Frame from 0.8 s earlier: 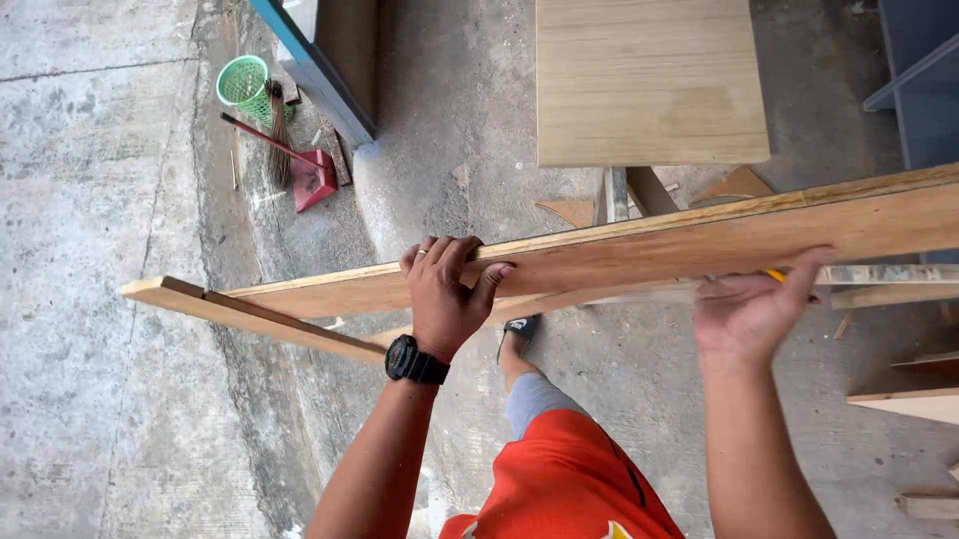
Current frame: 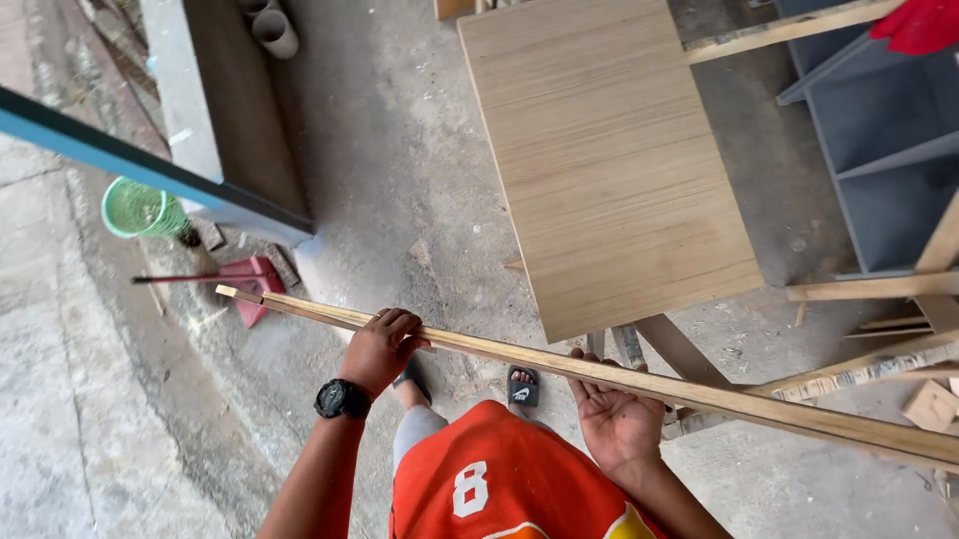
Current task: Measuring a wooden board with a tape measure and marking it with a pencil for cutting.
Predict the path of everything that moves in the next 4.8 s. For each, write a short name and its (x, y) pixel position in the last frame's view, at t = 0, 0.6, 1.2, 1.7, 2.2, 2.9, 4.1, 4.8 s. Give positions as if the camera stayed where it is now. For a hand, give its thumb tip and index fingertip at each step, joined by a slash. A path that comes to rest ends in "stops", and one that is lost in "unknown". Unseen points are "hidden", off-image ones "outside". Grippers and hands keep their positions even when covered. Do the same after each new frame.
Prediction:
large wooden T-square with diagonal brace: (524, 359) (455, 227) (513, 200) (516, 183) (572, 338) (629, 330) (688, 46) (684, 50)
yellow pencil: (664, 391) (531, 282) hidden hidden (520, 402) (654, 404) (790, 138) (799, 139)
left hand: (426, 339)/(420, 334) (388, 200)/(385, 193) (428, 158)/(424, 154) (427, 154)/(423, 146) (455, 228)/(474, 235) (506, 37)/(508, 47) outside outside
right hand: (641, 363)/(599, 360) (554, 256)/(515, 246) (563, 234)/(559, 221) (486, 185)/(490, 209) (565, 385)/(510, 393) (670, 370)/(639, 415) (760, 117)/(776, 160) (765, 122)/(789, 160)

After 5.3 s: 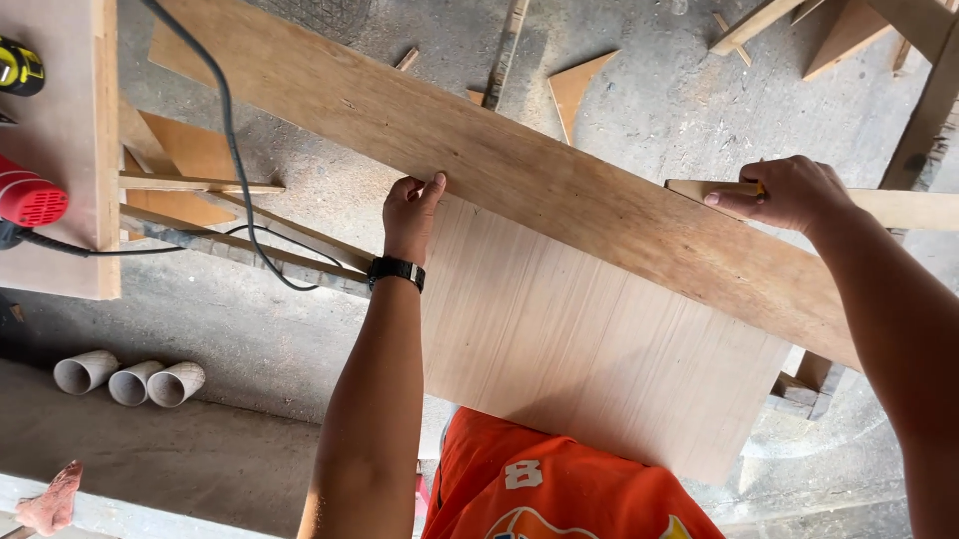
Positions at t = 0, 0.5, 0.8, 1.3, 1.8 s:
large wooden T-square with diagonal brace: (539, 183) (579, 202) (585, 204) (611, 214) (635, 231)
yellow pencil: (758, 187) (775, 167) (878, 388) (846, 343) (896, 349)
left hand: (441, 176)/(432, 183) (444, 181)/(432, 184) (445, 179)/(433, 182) (431, 181)/(408, 178) (453, 211)/(429, 212)
right hand: (706, 196)/(756, 212) (721, 197)/(747, 164) (892, 355)/(885, 360) (838, 327)/(835, 332) (887, 333)/(879, 338)

